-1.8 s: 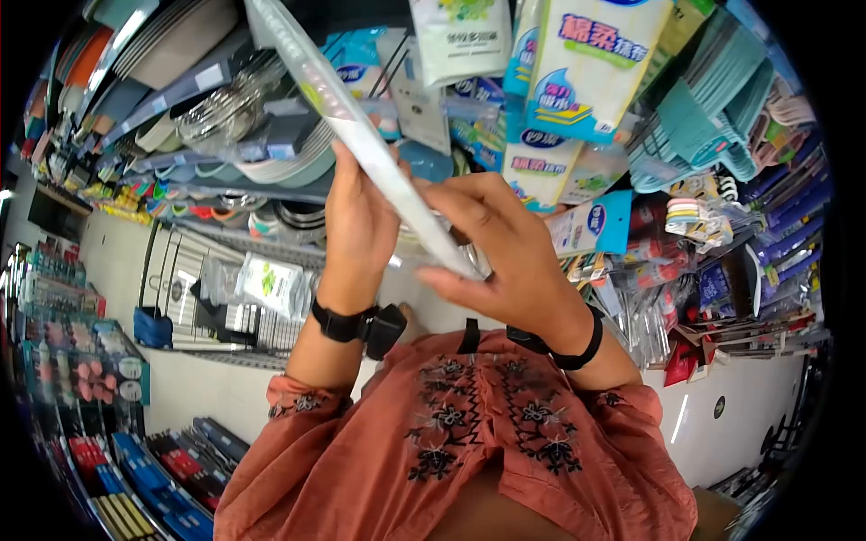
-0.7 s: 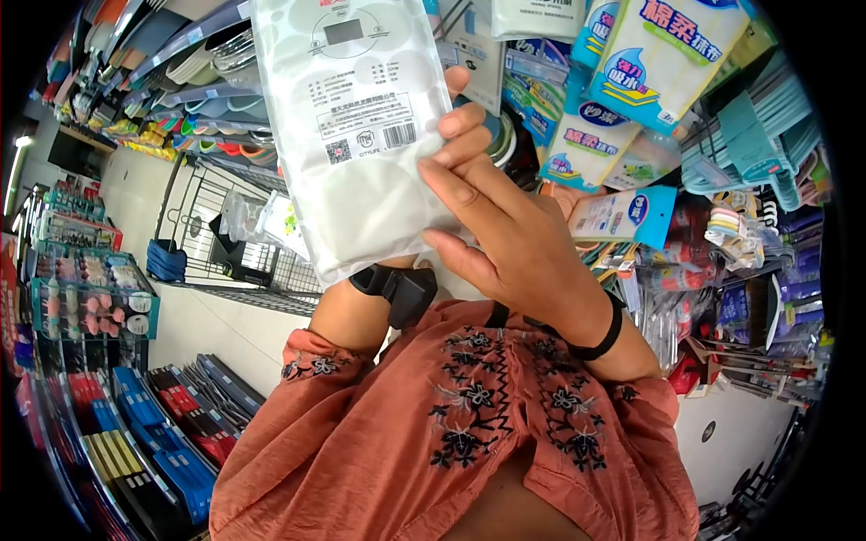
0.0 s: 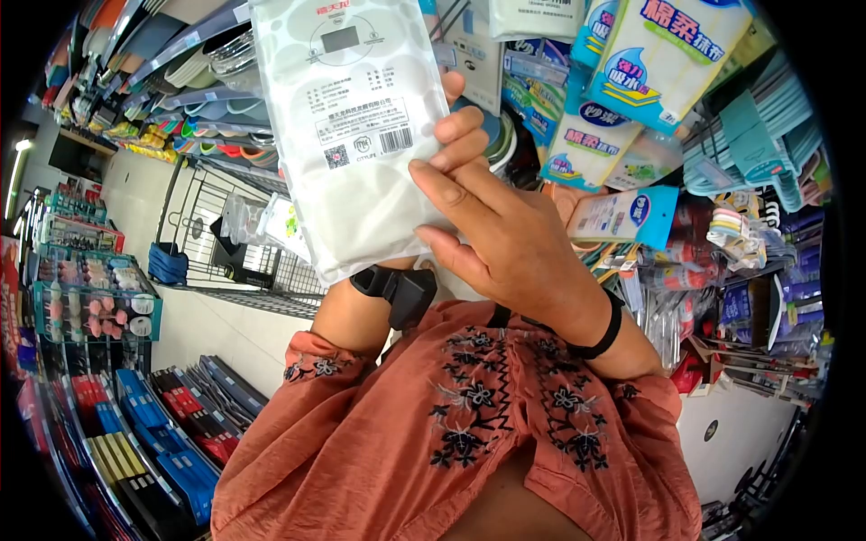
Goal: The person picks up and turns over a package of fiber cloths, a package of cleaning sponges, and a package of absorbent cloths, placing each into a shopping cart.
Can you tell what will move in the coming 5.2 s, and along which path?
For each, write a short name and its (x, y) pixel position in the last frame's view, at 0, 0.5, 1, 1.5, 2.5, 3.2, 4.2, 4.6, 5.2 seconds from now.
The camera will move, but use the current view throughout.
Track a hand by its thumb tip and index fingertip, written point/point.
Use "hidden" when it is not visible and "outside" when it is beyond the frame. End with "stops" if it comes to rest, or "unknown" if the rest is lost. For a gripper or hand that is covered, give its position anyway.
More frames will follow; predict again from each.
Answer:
silver and pink sponge package: (357, 115) (385, 79) (486, 49) (547, 59) (563, 24) (556, 20) (563, 31) (561, 40) (473, 58)
left hand: (370, 108)/(457, 89) (377, 100)/(485, 95) (427, 84)/(466, 93) outside unknown
right hand: (435, 237)/(420, 171) (453, 226)/(452, 157) (522, 189)/(527, 111) (575, 139)/(566, 102) (613, 124)/(595, 85) (606, 119)/(590, 84) (604, 133)/(592, 95) (604, 154)/(594, 110) (488, 226)/(488, 162)

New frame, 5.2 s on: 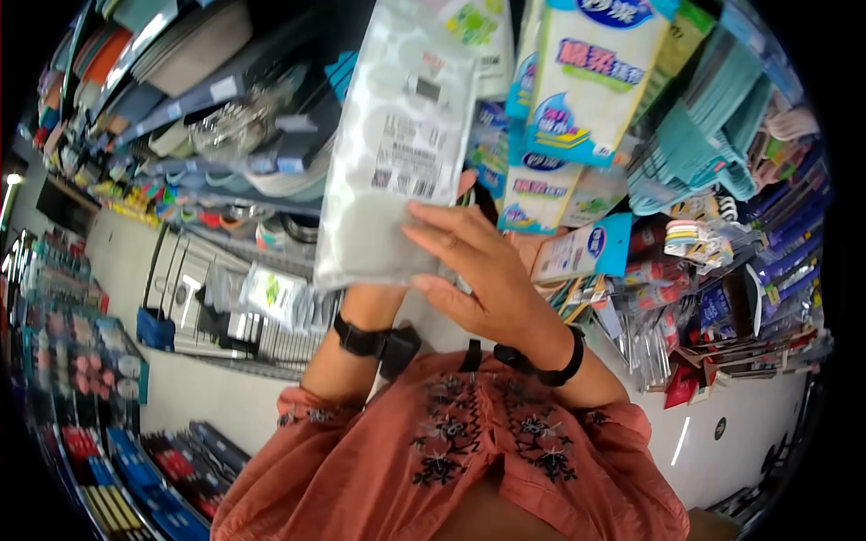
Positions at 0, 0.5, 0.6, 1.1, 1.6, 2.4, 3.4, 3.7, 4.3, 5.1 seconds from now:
silver and pink sponge package: (402, 142) (370, 154) (365, 156) (366, 157) (373, 159) (418, 143) (481, 114) (470, 108) (454, 66) (437, 41)
left hand: (395, 186)/(426, 156) (344, 184)/(409, 154) unknown
right hand: (422, 284)/(414, 232) (413, 280)/(400, 241) (411, 280)/(398, 241) (409, 280)/(395, 240) (417, 280)/(404, 242) (452, 272)/(443, 229) (530, 225)/(512, 192) (519, 216)/(506, 185) (490, 148)/(484, 131) (480, 130)/(481, 112)

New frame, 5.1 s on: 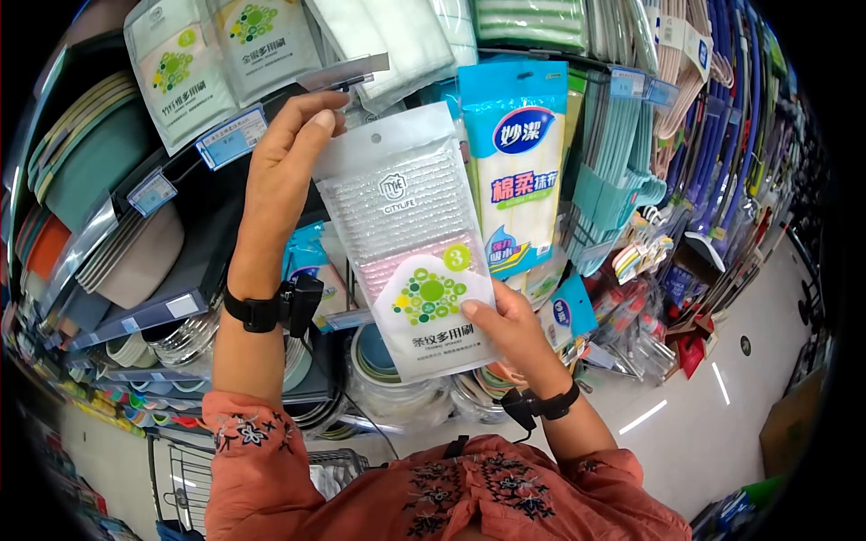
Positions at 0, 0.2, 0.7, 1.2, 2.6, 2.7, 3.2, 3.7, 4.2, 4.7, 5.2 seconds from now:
silver and pink sponge package: (413, 243) (403, 231) (391, 217) (386, 209) (361, 194) (360, 196) (353, 190) (362, 189) (388, 179) (363, 182) (381, 171)
blue 6.50 price tag: (344, 70) (344, 70) (341, 85) (357, 100) stops
left hand: (329, 119)/(347, 104) (331, 120)/(343, 102) (337, 129)/(340, 104) (345, 136)/(343, 107) (371, 206)/(370, 177) (369, 206)/(368, 176) (367, 217)/(361, 186) (419, 209)/(413, 176) (410, 139)/(406, 102) (407, 147)/(397, 107) (418, 131)/(400, 106)
right hand: (468, 304)/(454, 282) (460, 292)/(445, 271) (445, 274)/(432, 257) (428, 273)/(418, 255) (376, 234)/(371, 229) (374, 249)/(378, 237) (405, 316)/(400, 291) (488, 320)/(475, 308) (540, 318)/(526, 309) stops

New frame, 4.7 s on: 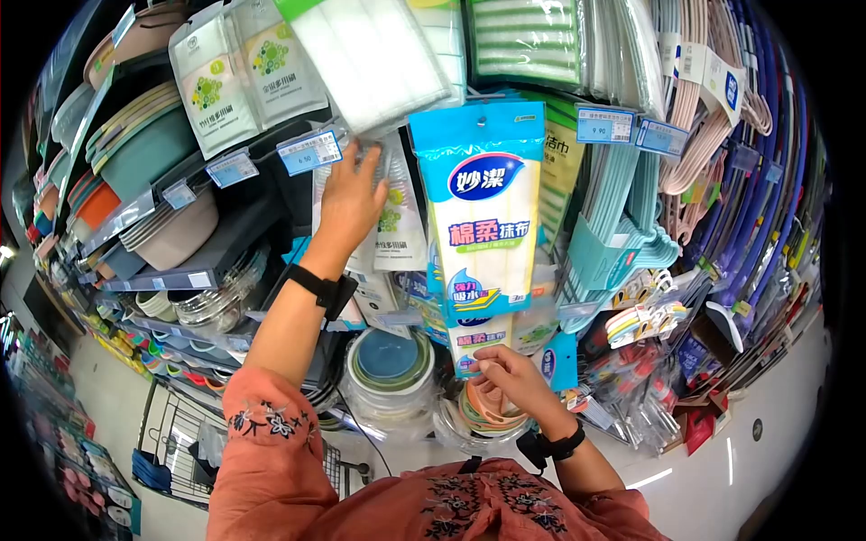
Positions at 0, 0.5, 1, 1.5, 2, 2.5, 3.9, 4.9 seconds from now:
silver and pink sponge package: (346, 210) (368, 200) (364, 193) stops
blue and yellow absorbent cloth package: (487, 225) (487, 225) (490, 224) (500, 218) (482, 240) (485, 250) (432, 392) (443, 396)
left hand: (382, 184)/(375, 147) (396, 169)/(385, 144) (482, 195)/(474, 183) (437, 184)/(424, 174) (426, 209)/(430, 202) (426, 222)/(431, 208) (409, 375)/(441, 336) (444, 351)/(489, 327)
right hand: (484, 364)/(476, 356) (484, 362)/(476, 351) (525, 253)/(549, 226) (508, 230)/(526, 209) (516, 247)/(511, 237) (525, 253)/(516, 241) (481, 421)/(478, 399) (526, 423)/(513, 420)

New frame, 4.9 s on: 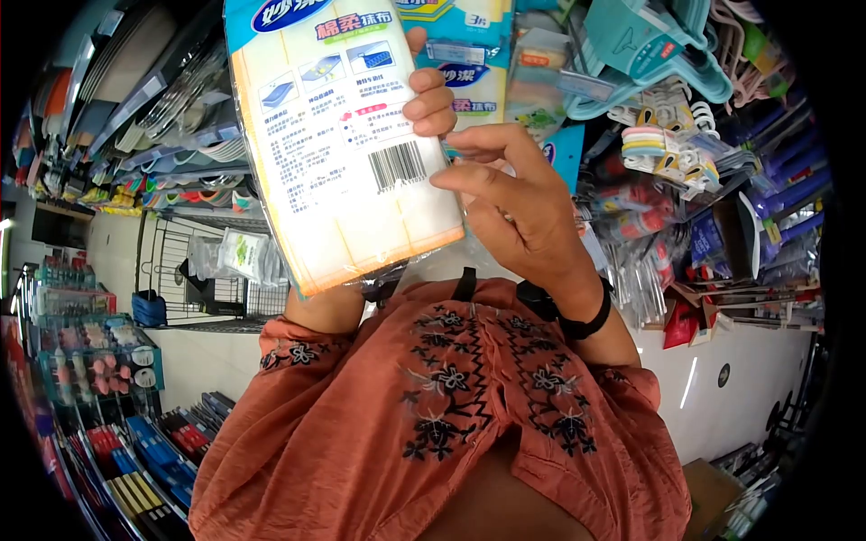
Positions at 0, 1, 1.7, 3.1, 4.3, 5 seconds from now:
blue and yellow absorbent cloth package: (345, 128) (284, 78) (275, 96) (339, 70) outside outside
left hand: (355, 68)/(430, 40) (292, 52)/(369, 16) (268, 73)/(346, 30) (357, 41)/(435, 25) outside outside
right hand: (475, 194)/(449, 179) (413, 157)/(375, 144) (400, 172)/(364, 158) (454, 174)/(434, 140) (501, 13)/outside outside

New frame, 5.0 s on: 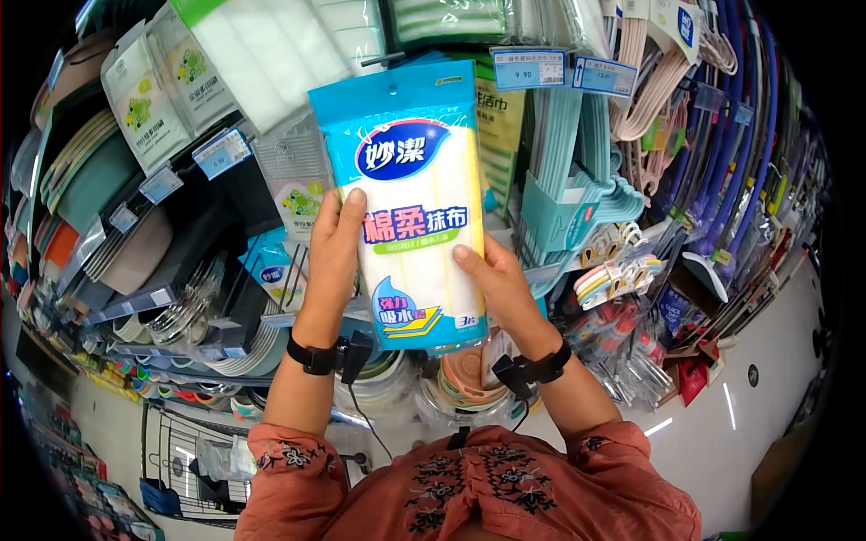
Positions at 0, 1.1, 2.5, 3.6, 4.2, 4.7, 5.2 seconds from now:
blue and yellow absorbent cloth package: (410, 214) (410, 185) (436, 182) (431, 179) (461, 218) (513, 271) (536, 326)
bunch of blue and yellow cloth packages: (430, 60) (430, 60) (379, 194) (362, 209) (395, 266) (446, 311) (425, 387)
left hand: (357, 191)/(371, 194) (343, 152)/(350, 153) (359, 136)/(390, 145) (344, 130)/(391, 132) (328, 161)/(389, 150) (326, 206)/(403, 183) (335, 301)/(392, 246)
right hand: (459, 249)/(447, 233) (453, 209)/(443, 206) (434, 203)/(464, 184) (427, 175)/(437, 162) (453, 212)/(455, 197) (516, 252)/(488, 235) (523, 338)/(522, 292)

